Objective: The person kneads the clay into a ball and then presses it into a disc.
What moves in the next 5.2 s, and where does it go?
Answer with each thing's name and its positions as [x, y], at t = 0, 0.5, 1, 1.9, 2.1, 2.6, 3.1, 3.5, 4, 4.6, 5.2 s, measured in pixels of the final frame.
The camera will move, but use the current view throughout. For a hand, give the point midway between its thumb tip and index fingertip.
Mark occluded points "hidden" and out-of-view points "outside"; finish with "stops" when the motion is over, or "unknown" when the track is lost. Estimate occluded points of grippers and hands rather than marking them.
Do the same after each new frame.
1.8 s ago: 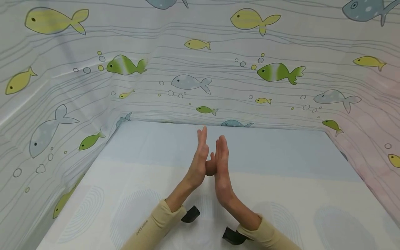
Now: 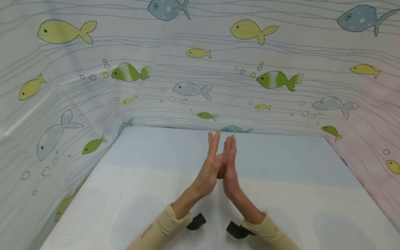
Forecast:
left hand: [216, 143] [210, 136] [210, 141] [218, 150] [217, 149] [210, 141] [209, 143] [215, 152] [214, 152] [206, 143] [207, 145]
right hand: [230, 143] [222, 153] [225, 148] [230, 142] [228, 145] [223, 152] [225, 151] [231, 144] [233, 143] [225, 149] [227, 148]

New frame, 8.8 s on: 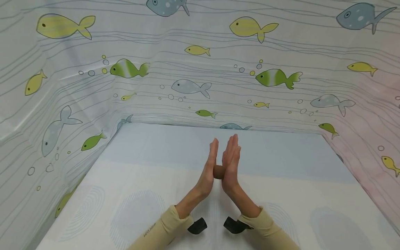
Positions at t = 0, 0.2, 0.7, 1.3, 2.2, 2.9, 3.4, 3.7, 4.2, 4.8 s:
brown clay ball: [219, 172] [218, 172] [215, 172] [211, 172] [217, 173] [213, 172] [207, 173] [209, 173] stops
right hand: [234, 141] [233, 141] [227, 145] [223, 151] [229, 144] [224, 147] [218, 152] [221, 148] [225, 143] [221, 146]

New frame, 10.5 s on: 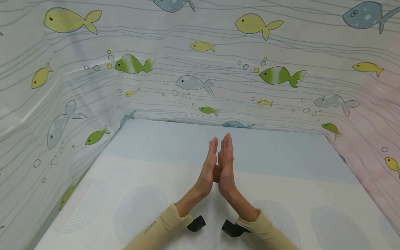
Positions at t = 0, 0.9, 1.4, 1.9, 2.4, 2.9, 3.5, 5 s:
left hand: [210, 146] [207, 139] [203, 134] [206, 140] unknown
right hand: [226, 143] [224, 144] [219, 149] [222, 145] [230, 139] [224, 144] [218, 149] [223, 144]

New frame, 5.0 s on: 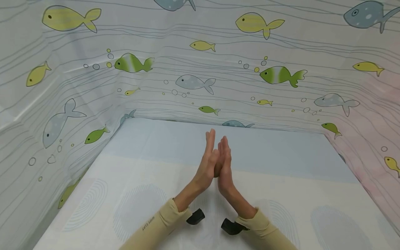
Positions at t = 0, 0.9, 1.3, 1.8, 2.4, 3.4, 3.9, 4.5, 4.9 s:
left hand: [211, 140] [204, 136] [213, 147] unknown

